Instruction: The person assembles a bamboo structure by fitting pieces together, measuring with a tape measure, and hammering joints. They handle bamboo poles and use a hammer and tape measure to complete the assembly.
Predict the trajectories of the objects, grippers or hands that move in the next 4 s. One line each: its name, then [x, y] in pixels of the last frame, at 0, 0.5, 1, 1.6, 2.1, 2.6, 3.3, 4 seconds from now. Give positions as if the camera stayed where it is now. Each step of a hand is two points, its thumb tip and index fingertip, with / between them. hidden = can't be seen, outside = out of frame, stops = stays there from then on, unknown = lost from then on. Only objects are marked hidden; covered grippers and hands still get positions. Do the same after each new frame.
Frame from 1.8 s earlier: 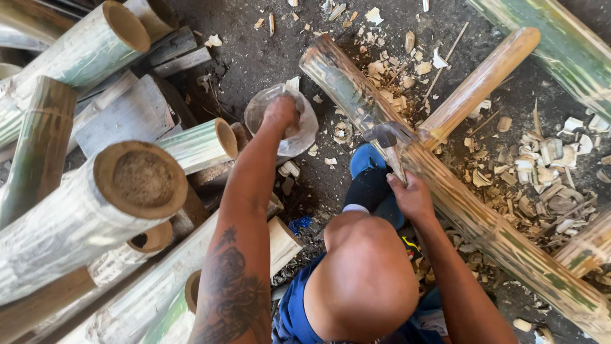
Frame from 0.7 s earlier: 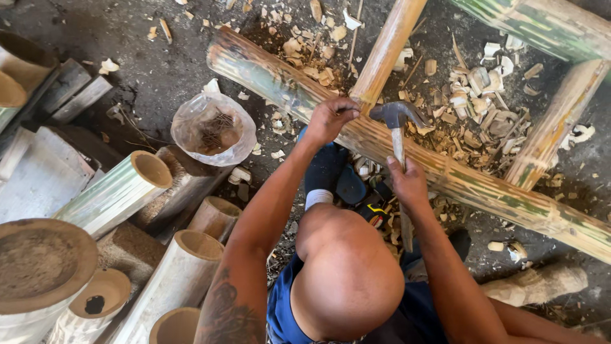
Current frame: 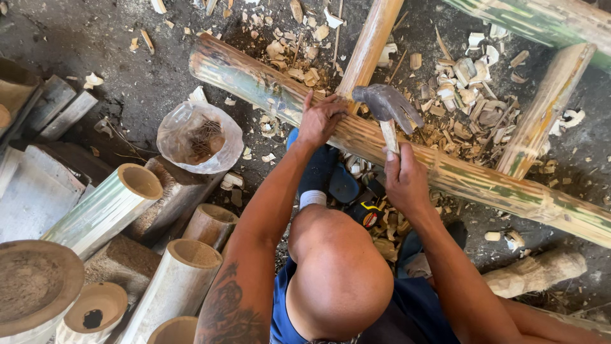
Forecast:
claw hammer with wooden handle: [389, 131] [382, 130] [371, 129] [397, 144] [372, 119] [361, 106] [344, 105] [387, 75]
left hand: [343, 116]/[348, 111] [342, 119]/[348, 109] [331, 145]/[334, 96] [331, 142]/[335, 95] [332, 143]/[336, 94] [271, 93]/[264, 87] [204, 128]/[205, 130] [329, 32]/[328, 26]
right hand: [390, 153]/[387, 152] [378, 153]/[383, 148] [377, 149]/[384, 144] [382, 147]/[388, 142] [372, 148]/[379, 150] [364, 123]/[372, 122] [352, 123]/[360, 120] [387, 92]/[387, 103]

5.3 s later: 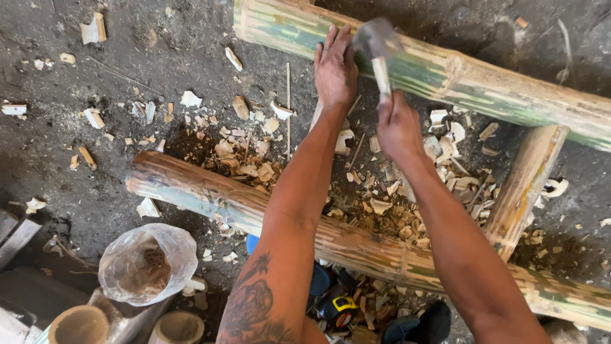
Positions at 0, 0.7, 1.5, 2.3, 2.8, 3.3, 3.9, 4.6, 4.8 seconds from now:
claw hammer with wooden handle: [381, 67] [384, 65] [398, 163] [315, 204] [222, 252] [288, 254] [482, 326] [447, 300] [471, 315]
left hand: [350, 46]/[354, 37] [330, 66]/[334, 26] [339, 122]/[317, 89] [191, 152]/[182, 138] [173, 234]/[173, 230] [145, 248]/[146, 237] [415, 261]/[418, 253] [417, 255]/[415, 248] [417, 251]/[411, 246]
right hand: [393, 104]/[385, 106] [389, 104]/[392, 100] [382, 173]/[380, 185] [302, 225]/[307, 233] [221, 277]/[232, 273] [289, 283]/[295, 280] [464, 342]/outside [445, 325]/[450, 324] [461, 340]/[463, 327]

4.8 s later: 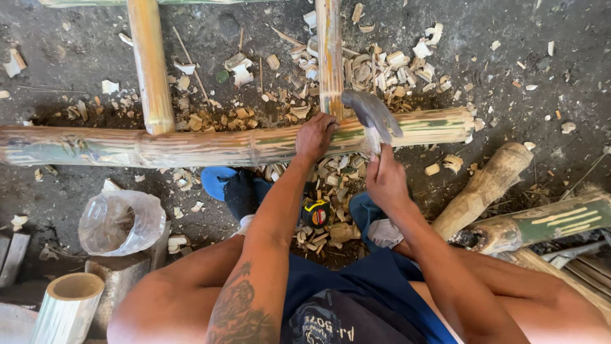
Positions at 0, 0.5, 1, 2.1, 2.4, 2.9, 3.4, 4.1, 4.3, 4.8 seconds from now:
claw hammer with wooden handle: [372, 132] [356, 136] [366, 130] [277, 141] [198, 167] [206, 170] [235, 155] [370, 29] [377, 1] outside
left hand: [338, 124]/[334, 125] [336, 156]/[324, 122] [336, 154]/[324, 121] [172, 135]/[168, 128] [129, 210]/[130, 202] [145, 198]/[148, 197] [130, 184]/[129, 179] outside outside outside
right hand: [372, 154]/[375, 147] [359, 156]/[367, 158] [360, 148]/[366, 146] [282, 153]/[294, 156] [207, 180]/[220, 175] [209, 186]/[221, 181] [238, 171]/[252, 172] [370, 40]/[369, 58] [376, 9]/[371, 29] [368, 2]/[369, 14]

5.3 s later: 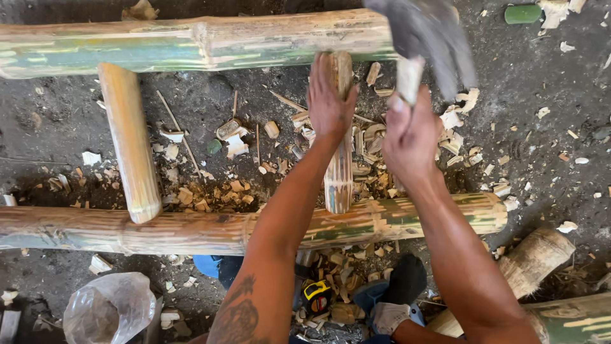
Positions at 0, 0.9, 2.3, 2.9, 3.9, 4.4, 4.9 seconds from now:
claw hammer with wooden handle: [412, 69] [373, 62] [456, 209] [456, 209] [456, 209] [473, 211] [487, 227]
left hand: [347, 85]/[316, 57] [355, 98]/[319, 77] [332, 236]/[322, 208] [286, 258]/[278, 228] [308, 255]/[302, 231] [378, 247]/[381, 228] [388, 251]/[387, 235]
right hand: [400, 100]/[391, 99] [375, 91]/[376, 96] [367, 297]/[359, 268] [375, 293]/[368, 274] [345, 250]/[348, 243] [429, 187]/[433, 172] [496, 212]/[525, 197]

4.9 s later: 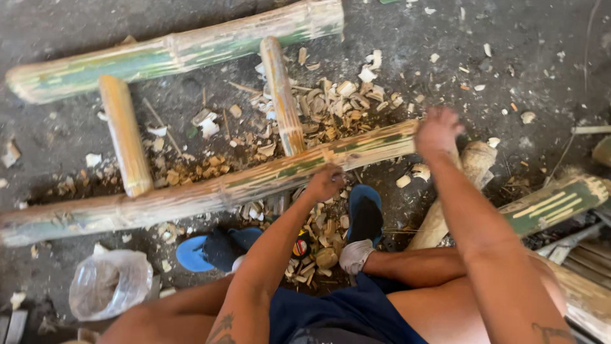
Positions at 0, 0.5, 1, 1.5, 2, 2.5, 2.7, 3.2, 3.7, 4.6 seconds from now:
claw hammer with wooden handle: [422, 159] [439, 181] stops
bamboo frame with two crosspieces: [224, 191] [239, 186] [222, 184] [111, 19] outside outside outside outside outside outside
left hand: [345, 180]/[343, 170] [216, 209]/[228, 210] [159, 217]/[192, 199] outside/[86, 27] outside outside/[85, 4] outside outside unknown
right hand: [419, 126]/[434, 108] [261, 200]/[242, 168] [236, 179]/[205, 151] [106, 36]/outside outside outside outside outside unknown

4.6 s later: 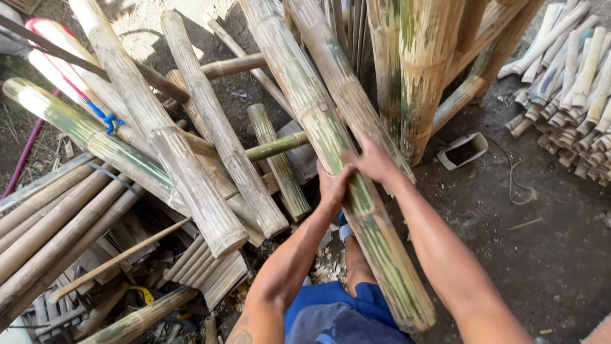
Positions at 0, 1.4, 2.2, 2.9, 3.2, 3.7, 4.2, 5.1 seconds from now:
bamboo frame with two crosspieces: [334, 148] [326, 95] hidden hidden hidden hidden hidden hidden
left hand: [352, 167]/[326, 155] [353, 169]/[339, 158] outside outside outside outside outside outside
right hand: [340, 158]/[355, 127] [362, 170]/[369, 147] outside outside outside outside outside outside

